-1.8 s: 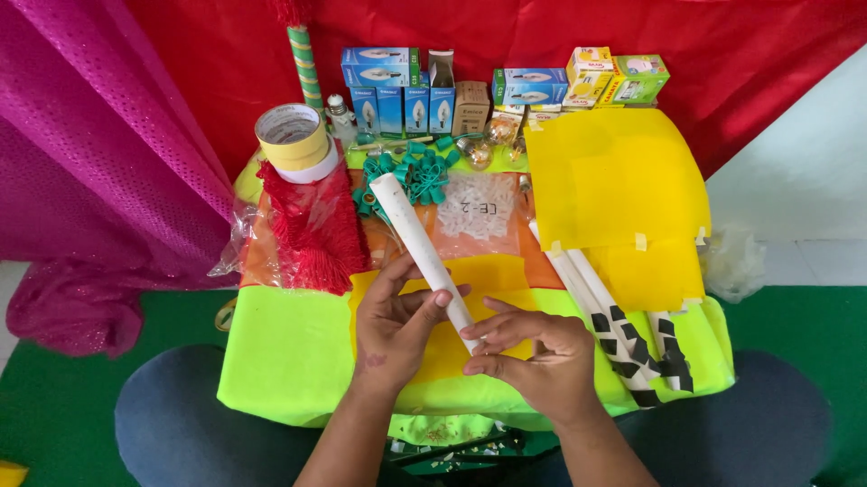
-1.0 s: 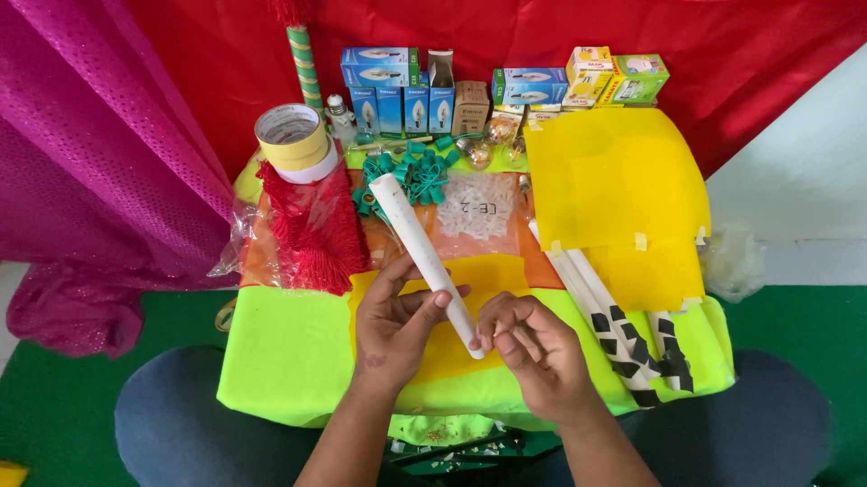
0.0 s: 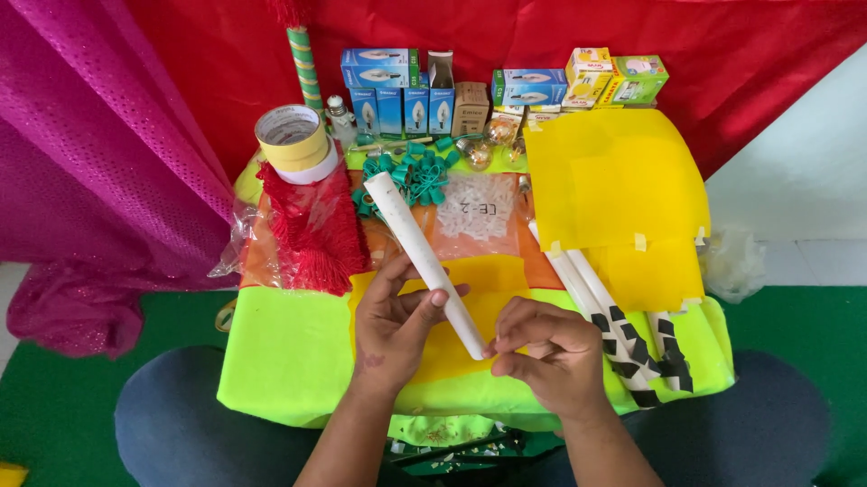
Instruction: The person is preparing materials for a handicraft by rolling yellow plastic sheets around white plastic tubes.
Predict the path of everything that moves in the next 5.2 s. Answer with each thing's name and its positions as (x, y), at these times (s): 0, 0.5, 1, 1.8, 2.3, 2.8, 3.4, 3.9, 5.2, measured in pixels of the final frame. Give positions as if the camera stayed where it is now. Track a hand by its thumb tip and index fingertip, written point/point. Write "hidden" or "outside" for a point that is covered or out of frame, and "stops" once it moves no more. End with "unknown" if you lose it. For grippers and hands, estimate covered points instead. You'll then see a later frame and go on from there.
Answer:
plain white plastic tube: (428, 264) (406, 264) (421, 274) (440, 283) (438, 289) (451, 286) (490, 279) (443, 332) (448, 320)
left hand: (442, 297)/(420, 255) (415, 284)/(404, 249) (433, 303)/(422, 264) (464, 325)/(443, 286) (471, 329)/(434, 299) (466, 318)/(465, 292) (405, 303)/(416, 280) (309, 281)/(312, 265) (369, 331)/(356, 289)
right hand: (494, 365)/(498, 346) (492, 465)/(482, 451) (512, 366)/(513, 365) (474, 341)/(471, 320) (480, 341)/(466, 319) (469, 348)/(479, 324) (503, 329)/(506, 292) (484, 343)/(466, 317) (480, 336)/(479, 311)

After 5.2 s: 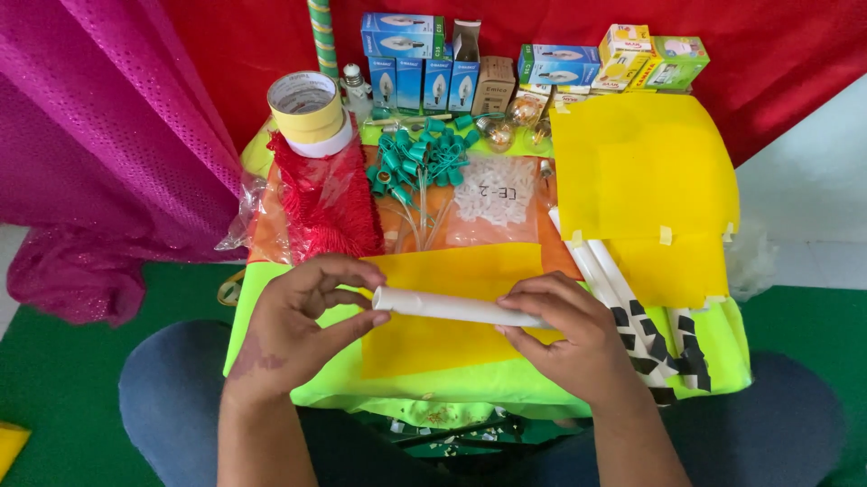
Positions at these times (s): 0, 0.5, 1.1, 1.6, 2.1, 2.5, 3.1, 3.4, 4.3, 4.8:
plain white plastic tube: (467, 310) (479, 298) (521, 343) stops
left hand: (385, 318)/(373, 273) (484, 303)/(479, 286) (522, 343)/(526, 330) (522, 342)/(530, 328) (522, 339)/(530, 327) (520, 338)/(531, 324) (527, 352)/(530, 343) (528, 351)/(536, 339) (525, 346)/(529, 340) (524, 344)/(529, 339)
right hand: (498, 328)/(499, 302) (475, 342)/(499, 307) (541, 303)/(563, 271) (539, 300)/(549, 273) (534, 300)/(558, 264) (535, 296)/(546, 273) (578, 293)/(554, 264) (574, 293)/(555, 263) (571, 292)/(553, 259) (581, 286)/(551, 252)

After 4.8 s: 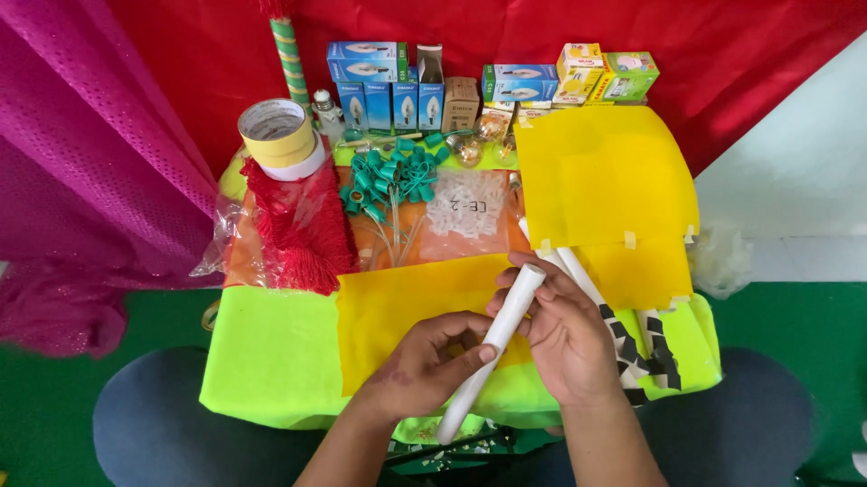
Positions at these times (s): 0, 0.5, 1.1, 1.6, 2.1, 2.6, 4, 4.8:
right hand: (546, 290)/(517, 259) (551, 301)/(519, 265) (536, 298)/(519, 267) (549, 301)/(517, 249) (536, 297)/(521, 267) (535, 293)/(520, 255) (525, 286)/(531, 272) (525, 290)/(536, 269)

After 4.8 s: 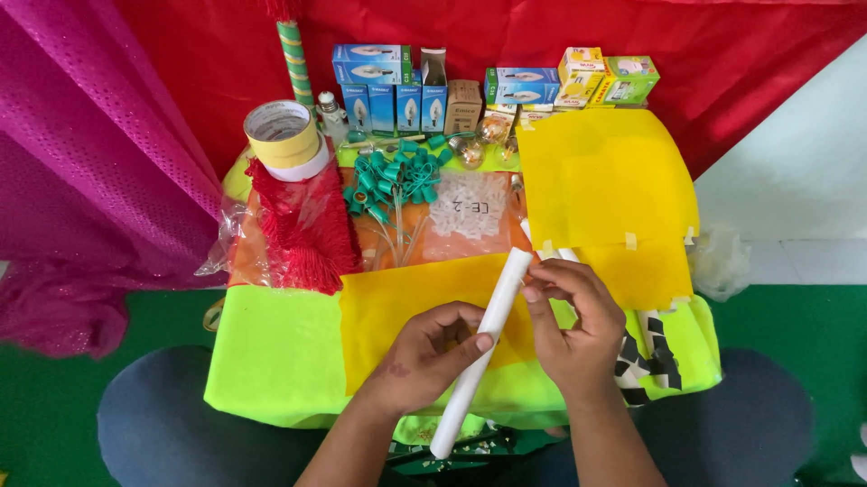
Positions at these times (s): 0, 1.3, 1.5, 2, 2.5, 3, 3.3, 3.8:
plain white plastic tube: (481, 352) (479, 345) (479, 344) (475, 341) (484, 342) (483, 348) (477, 347) (468, 327)
left hand: (490, 338)/(495, 333) (484, 333)/(492, 329) (480, 327)/(494, 324) (475, 325)/(493, 323) (485, 336)/(498, 329) (482, 338)/(503, 330) (471, 335)/(502, 326) (460, 320)/(483, 306)
right hand: (526, 290)/(536, 270) (517, 303)/(517, 301) (516, 307)/(517, 305) (513, 303)/(533, 301) (517, 296)/(528, 286) (529, 291)/(535, 279) (549, 282)/(542, 273) (517, 300)/(517, 296)

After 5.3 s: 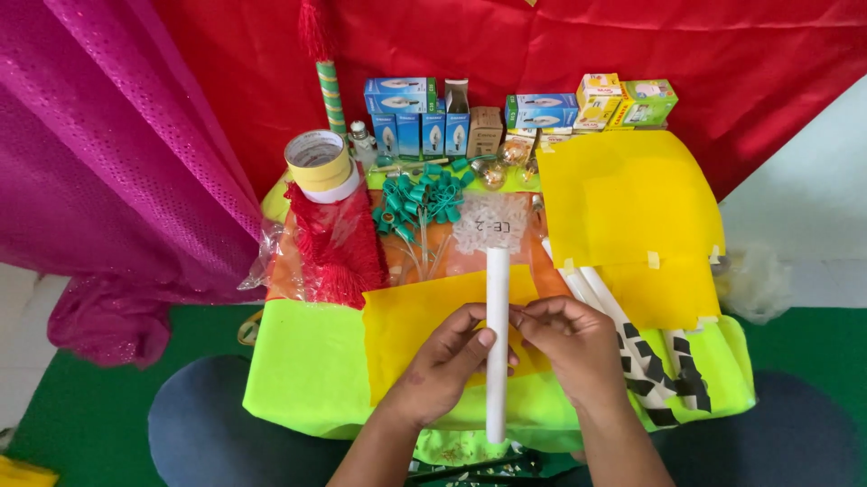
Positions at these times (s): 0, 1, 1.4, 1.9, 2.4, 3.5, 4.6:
plain white plastic tube: (497, 344) (489, 342) (488, 341) (484, 339) (482, 329) (469, 323) (455, 333)
left hand: (492, 333)/(510, 322) (482, 325)/(501, 317) (482, 321)/(500, 316) (478, 318)/(497, 311) (474, 313)/(487, 306) (470, 321)/(458, 301) (347, 309)/(344, 290)
right hand: (519, 323)/(525, 314) (526, 311)/(524, 304) (541, 307)/(534, 313) (531, 308)/(524, 302) (558, 307)/(549, 337) (521, 453)/(528, 458) (493, 351)/(481, 310)

